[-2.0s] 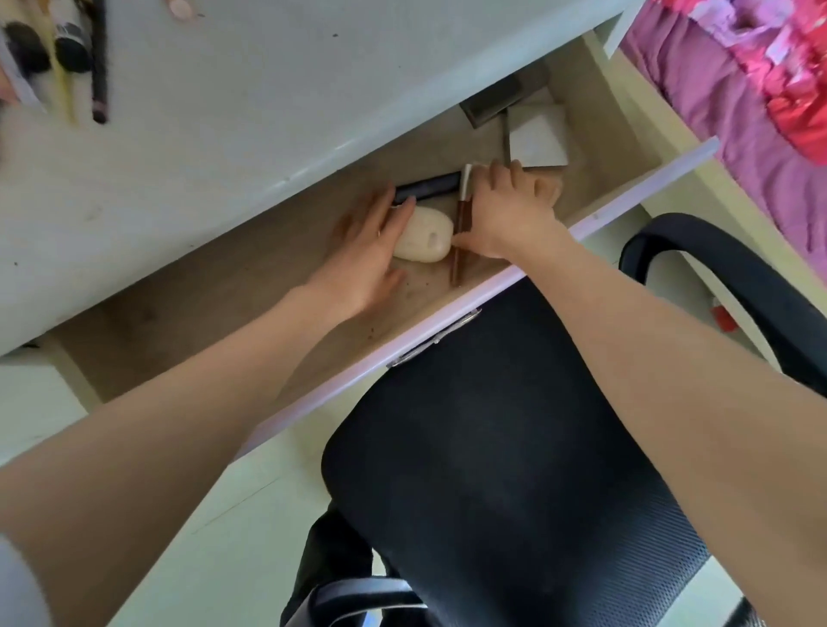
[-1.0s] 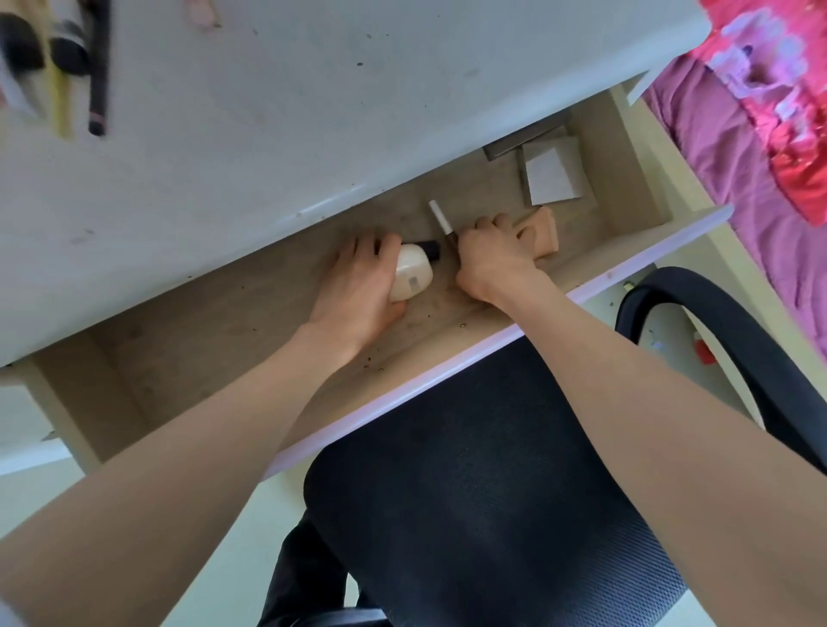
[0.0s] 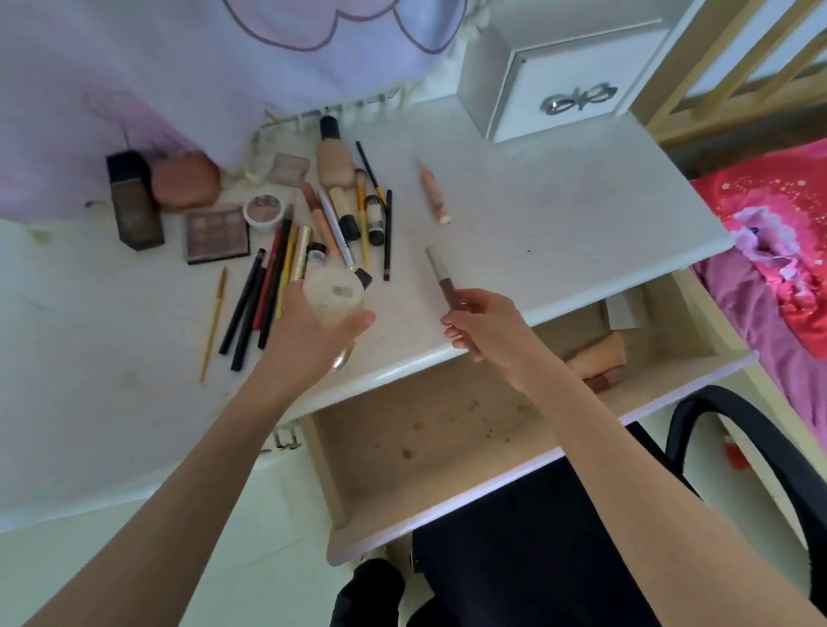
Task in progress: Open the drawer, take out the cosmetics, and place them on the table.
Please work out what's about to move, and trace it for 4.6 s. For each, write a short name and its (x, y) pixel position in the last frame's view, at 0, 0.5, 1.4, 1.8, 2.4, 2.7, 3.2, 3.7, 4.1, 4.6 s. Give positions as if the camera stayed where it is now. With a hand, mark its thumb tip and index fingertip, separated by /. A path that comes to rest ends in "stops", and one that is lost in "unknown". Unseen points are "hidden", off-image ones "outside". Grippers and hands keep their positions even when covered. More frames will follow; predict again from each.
cream compact case with dark tube: (335, 295) (362, 286) (355, 298) (370, 309) stops
brown lip gloss with white cap: (448, 290) (404, 261) stops
peach cosmetic tube: (597, 357) (597, 357) (597, 357) (597, 357) (587, 352) (543, 356) (518, 382) (498, 347) (424, 254) (419, 238)
short mauve lip tint: (603, 380) (603, 380) (603, 380) (594, 381) (581, 383) (583, 388) (552, 403) (555, 318) (472, 268) (463, 241)
left hand: (373, 304)/(324, 282) (368, 313)/(337, 273) (370, 346)/(370, 310) (516, 398)/(525, 378) (587, 368)/(568, 365) (539, 368)/(524, 360) (517, 393)/(502, 382) (489, 334)/(481, 333) (414, 237)/(403, 236) (395, 234)/(383, 213)
right hand: (450, 320)/(442, 302) (414, 262)/(419, 241) (419, 325)/(425, 283) (602, 379)/(602, 375) (592, 373)/(620, 336) (580, 388)/(598, 376) (572, 394)/(573, 398) (571, 331)/(569, 343) (475, 250)/(474, 301) (461, 247)/(459, 271)

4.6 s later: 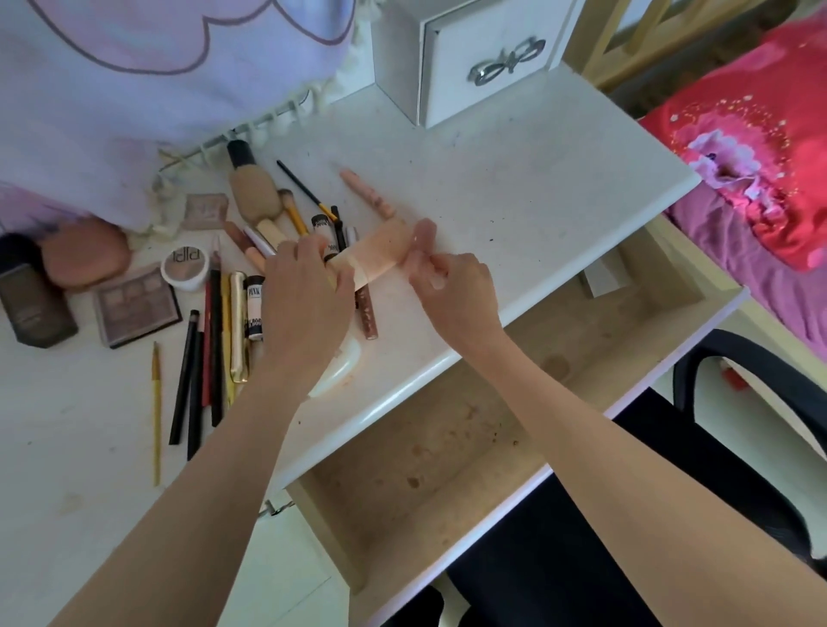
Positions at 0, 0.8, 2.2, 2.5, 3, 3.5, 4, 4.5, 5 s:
wooden drawer with lavender front: (504, 420) (514, 399) (518, 405) (514, 409) (509, 410) (501, 419) (502, 419) (528, 419) (538, 429)
peach cosmetic tube: (371, 255) (410, 261) stops
short mauve lip tint: (420, 248) (438, 256) stops
stack of grey and white makeup palettes: (603, 275) (603, 275) (630, 314) (618, 309) (617, 313) (598, 308) (622, 326) (783, 386) (751, 423)
left hand: (341, 261)/(322, 239) (591, 459)/(583, 405) (584, 485)/(583, 452) (585, 484)/(586, 450) (583, 482)/(582, 450) (576, 483)/(577, 454) (577, 479)/(580, 449) (593, 479)/(587, 470) (585, 472)/(575, 464)
right hand: (418, 257)/(423, 282) (610, 383)/(606, 373) (634, 368)/(639, 334) (622, 348)/(628, 331) (600, 342)/(641, 315) (594, 336)/(612, 288) (603, 317)/(620, 308) (758, 356)/(749, 368) (738, 387)/(738, 400)

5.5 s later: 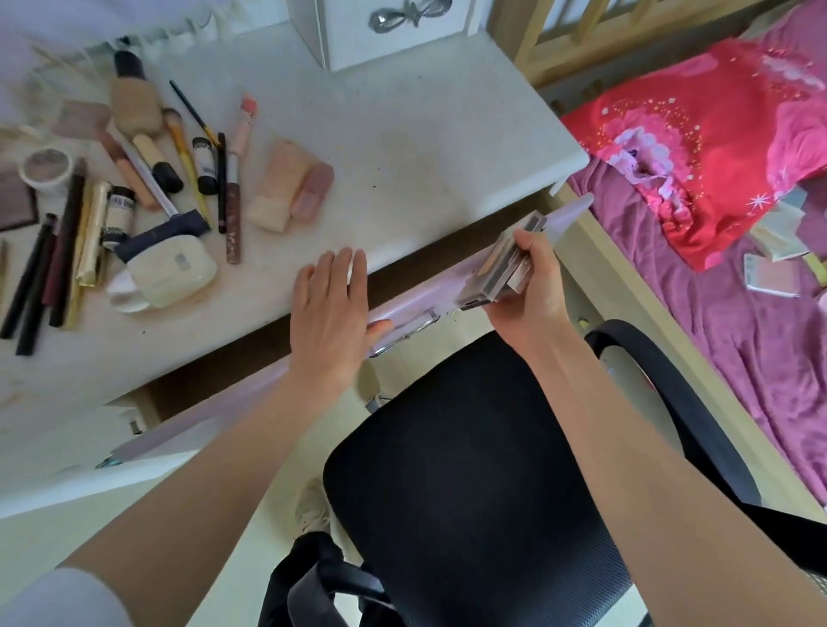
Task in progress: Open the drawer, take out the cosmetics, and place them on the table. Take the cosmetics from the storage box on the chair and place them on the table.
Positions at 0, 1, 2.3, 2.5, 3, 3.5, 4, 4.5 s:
wooden drawer with lavender front: (368, 330) (353, 296) (353, 296) (353, 296) hidden hidden hidden hidden
stack of grey and white makeup palettes: (503, 264) (327, 216) (60, 173) (60, 173) (60, 173) hidden hidden hidden
left hand: (380, 324)/(349, 262) (220, 303)/(210, 259) outside unknown
right hand: (505, 237)/(502, 249) (302, 223)/(333, 210) outside unknown

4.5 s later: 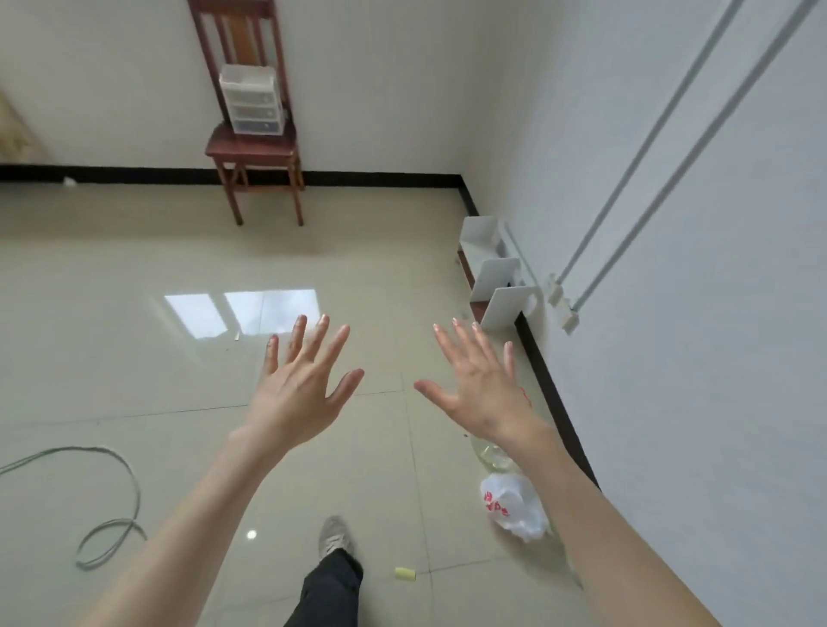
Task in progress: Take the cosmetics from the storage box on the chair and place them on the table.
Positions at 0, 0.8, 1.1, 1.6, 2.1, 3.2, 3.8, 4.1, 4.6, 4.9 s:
clear plastic organizer drawer: (257, 127) (257, 127) (257, 127) (257, 127) (257, 127) (249, 114) (245, 114) stops
left hand: (357, 370)/(344, 316) (265, 164)/(254, 146) (262, 95)/(250, 86) (217, 70)/(208, 60) (202, 54)/(198, 48) (240, 88)/(243, 102) (236, 97)/(246, 110) (236, 104)/(245, 115) (240, 105)/(245, 115) (232, 95)/(233, 96)
right hand: (415, 377)/(435, 317) (294, 160)/(303, 137) (282, 106)/(287, 86) (233, 65)/(238, 51) (216, 47)/(224, 38) (258, 93)/(260, 85) (255, 85)/(261, 86) (256, 88)/(260, 86) (256, 90)/(259, 86) (253, 99)/(257, 101)

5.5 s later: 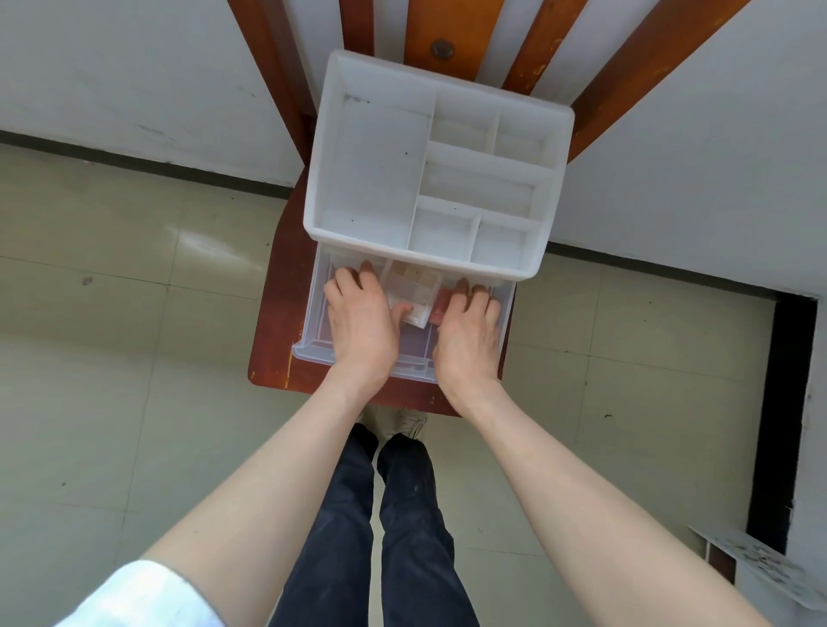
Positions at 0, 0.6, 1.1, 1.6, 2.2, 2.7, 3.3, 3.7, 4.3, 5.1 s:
clear plastic organizer drawer: (407, 321) (407, 321) (407, 321) (410, 306) (415, 305) (415, 305) hidden hidden hidden hidden
pair of clear eyeshadow palettes: (404, 291) (403, 301) (315, 356) (252, 303) (317, 289) hidden hidden hidden hidden hidden
small pink blush compact: (448, 305) (437, 319) (519, 401) (536, 356) (551, 362) outside hidden hidden hidden hidden
left hand: (402, 298)/(365, 268) (403, 305)/(381, 288) (322, 360)/(331, 357) (268, 306)/(291, 298) (331, 295)/(347, 283) outside outside outside unknown
right hand: (461, 323)/(464, 286) (439, 316)/(441, 310) (514, 384)/(510, 371) (541, 343)/(515, 328) (553, 341)/(535, 323) outside unknown

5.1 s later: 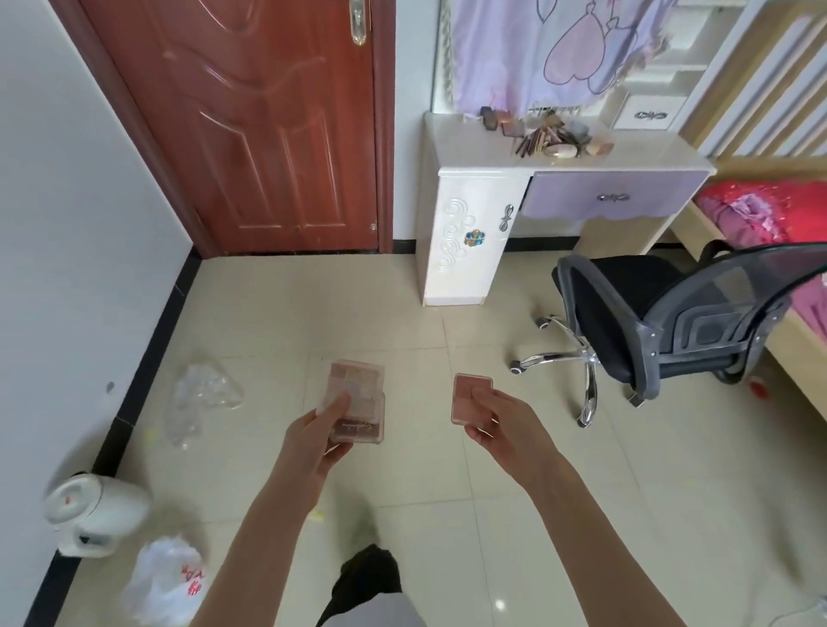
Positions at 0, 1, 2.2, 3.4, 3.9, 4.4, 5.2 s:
pair of clear eyeshadow palettes: (354, 401) (463, 144) (518, 116) (535, 65) hidden hidden hidden
small pink blush compact: (472, 399) (524, 139) (545, 118) (553, 71) hidden hidden hidden
left hand: (349, 399)/(356, 404) (456, 156)/(458, 162) (514, 123)/(513, 127) (463, 96)/(444, 96) (343, 157)/(304, 167) (248, 348)/(193, 406) outside
right hand: (471, 394)/(463, 392) (521, 160)/(519, 153) (544, 131)/(545, 135) (488, 94)/(483, 78) (350, 143)/(323, 127) (217, 314)/(148, 332) outside

